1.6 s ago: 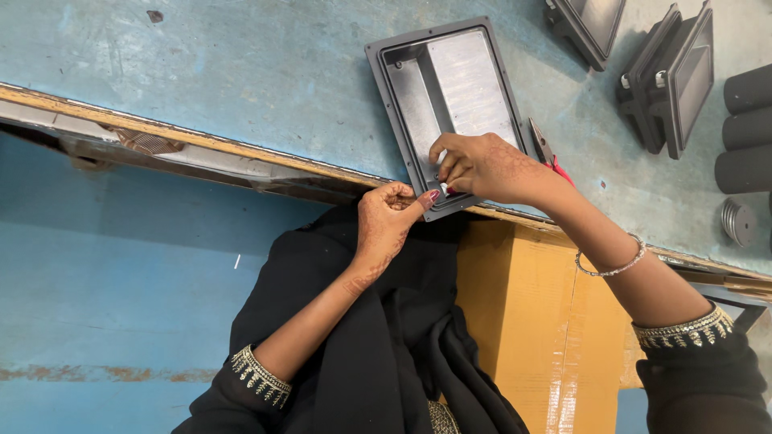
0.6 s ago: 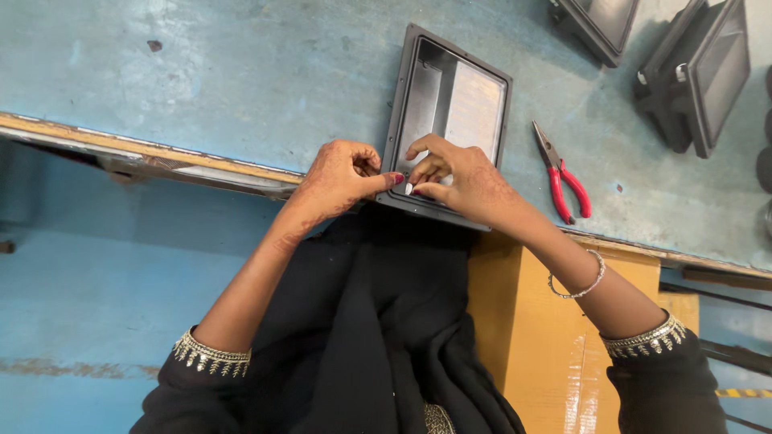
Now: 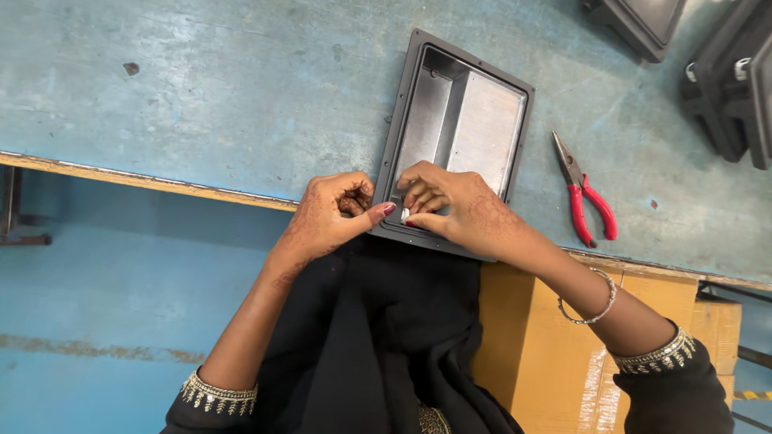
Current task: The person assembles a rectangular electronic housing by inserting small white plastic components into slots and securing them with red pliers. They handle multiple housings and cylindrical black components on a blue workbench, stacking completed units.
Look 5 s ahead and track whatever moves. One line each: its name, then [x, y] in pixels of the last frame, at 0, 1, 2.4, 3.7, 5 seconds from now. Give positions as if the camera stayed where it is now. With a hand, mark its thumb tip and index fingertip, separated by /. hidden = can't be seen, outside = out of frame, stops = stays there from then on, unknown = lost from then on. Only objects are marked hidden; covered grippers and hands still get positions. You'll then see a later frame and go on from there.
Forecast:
left hand: [390, 210]/[362, 207] [386, 221]/[379, 209] stops
right hand: [406, 222]/[402, 187] [404, 214]/[400, 180] [405, 216]/[401, 185] [407, 211]/[402, 168] [445, 253]/[416, 197]

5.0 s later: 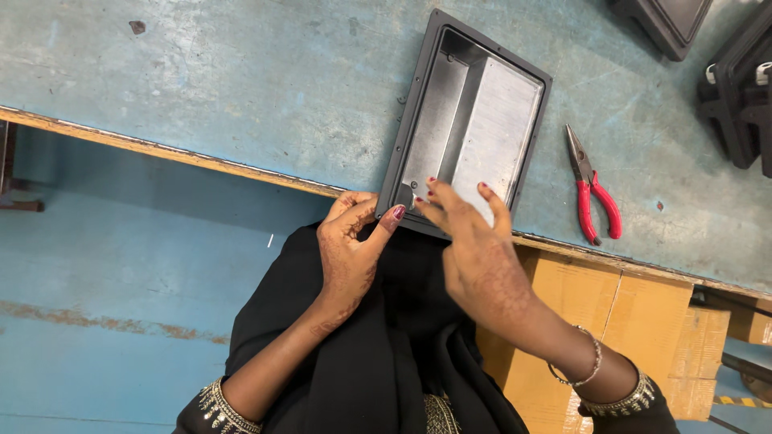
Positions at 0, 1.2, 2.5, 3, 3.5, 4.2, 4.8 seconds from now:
right hand: [461, 245]/[435, 187] [447, 247]/[441, 173] [439, 261]/[441, 190] [444, 248]/[437, 181] [412, 207]/[419, 143] [416, 201]/[421, 149] [416, 197]/[421, 153]

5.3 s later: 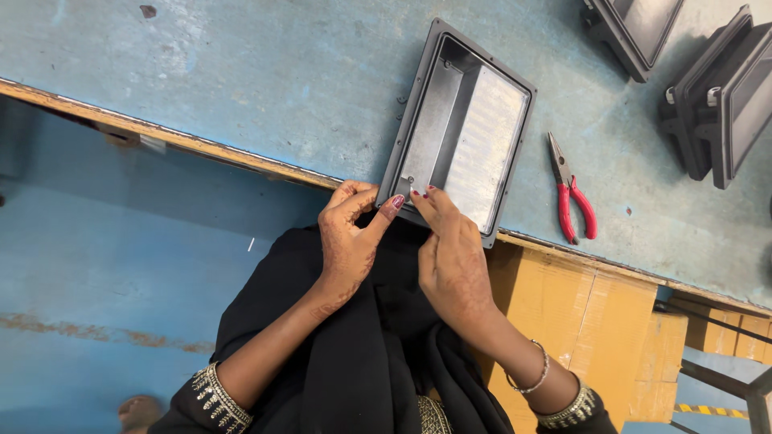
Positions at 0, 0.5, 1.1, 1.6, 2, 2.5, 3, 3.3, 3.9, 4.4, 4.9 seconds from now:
red-handled pliers: [567, 183] [567, 183] [567, 183] [567, 183] [567, 183] [573, 186] [589, 178] [621, 169] [493, 173] [487, 163] [470, 176]
left hand: [401, 201]/[391, 193] [399, 200]/[389, 192] [398, 197]/[390, 190] [394, 191]/[388, 187] [394, 200]/[386, 199] [392, 207]/[375, 181] [399, 203]/[391, 192] [399, 200]/[392, 191] [458, 199]/[464, 157] [472, 181]/[489, 165] [467, 201]/[479, 186]
right hand: [433, 236]/[435, 189] [430, 230]/[433, 173] [421, 240]/[436, 181] [420, 229]/[448, 168] [424, 231]/[447, 174] [553, 221]/[607, 210] [598, 210]/[637, 204] [646, 199]/[692, 201] [512, 215]/[571, 153] [544, 144]/[524, 113] [530, 120]/[514, 118]

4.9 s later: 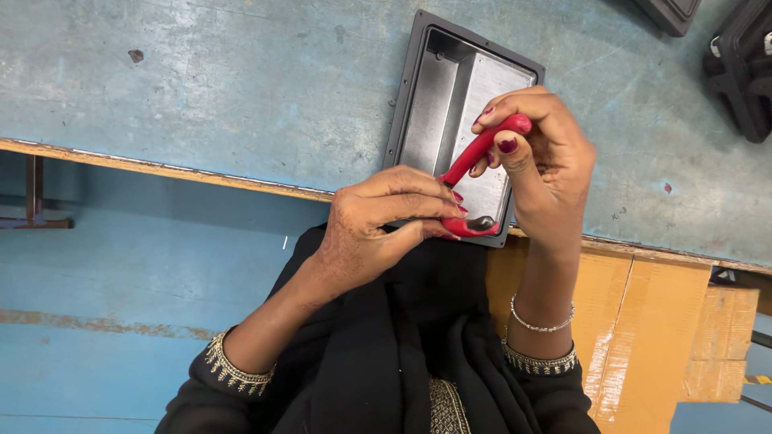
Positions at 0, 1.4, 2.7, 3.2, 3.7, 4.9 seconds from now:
red-handled pliers: [444, 199] [442, 208] [432, 198] [429, 198] [428, 201] [438, 197]
left hand: [445, 225]/[455, 209] [353, 367]/[359, 346] [460, 173]/[463, 154] [389, 200]/[359, 174] [396, 212]/[380, 206] [394, 211]/[381, 212]
right hand: [504, 135]/[492, 127] [462, 189]/[500, 156] [456, 212]/[532, 118] [460, 220]/[540, 130] [450, 220]/[531, 149] [459, 186]/[534, 136]

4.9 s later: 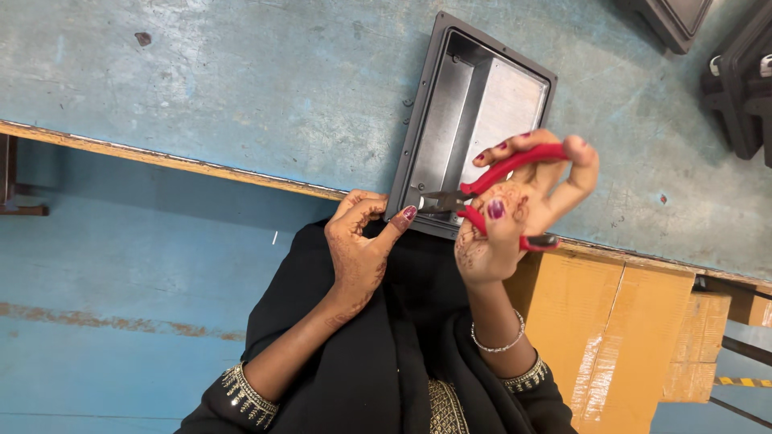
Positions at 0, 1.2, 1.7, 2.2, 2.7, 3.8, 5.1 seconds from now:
red-handled pliers: [463, 201] [460, 179] [452, 201] [452, 135] [478, 181] [462, 202] [443, 200]
left hand: [410, 212]/[396, 213] [409, 214]/[397, 212] [409, 212]/[395, 212] [409, 214]/[396, 212] [409, 211]/[397, 208] [485, 162]/[483, 148] [398, 214]/[395, 208]
right hand: [491, 193]/[566, 146] [487, 148]/[538, 82] [466, 174]/[530, 129] [474, 64]/[487, 23] [515, 162]/[587, 84] [465, 215]/[553, 172] [476, 188]/[526, 118]

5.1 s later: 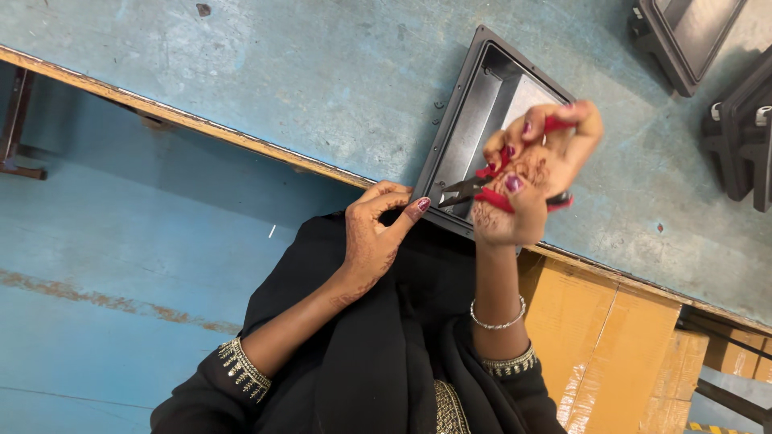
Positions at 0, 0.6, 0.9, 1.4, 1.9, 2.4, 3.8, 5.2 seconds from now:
small white plastic component: [442, 198] [440, 197] [438, 196] [438, 200] [442, 197] [445, 197] [459, 199] [455, 199]
red-handled pliers: [479, 184] [474, 144] [482, 166] [477, 189] [480, 149] [487, 183] [499, 176] [500, 162]
right hand: [514, 173]/[562, 118] [513, 85]/[510, 47] [527, 135]/[556, 69] [507, 178]/[560, 126] [526, 92]/[531, 48] [525, 174]/[575, 112] [534, 155]/[575, 90] [543, 126]/[567, 69]

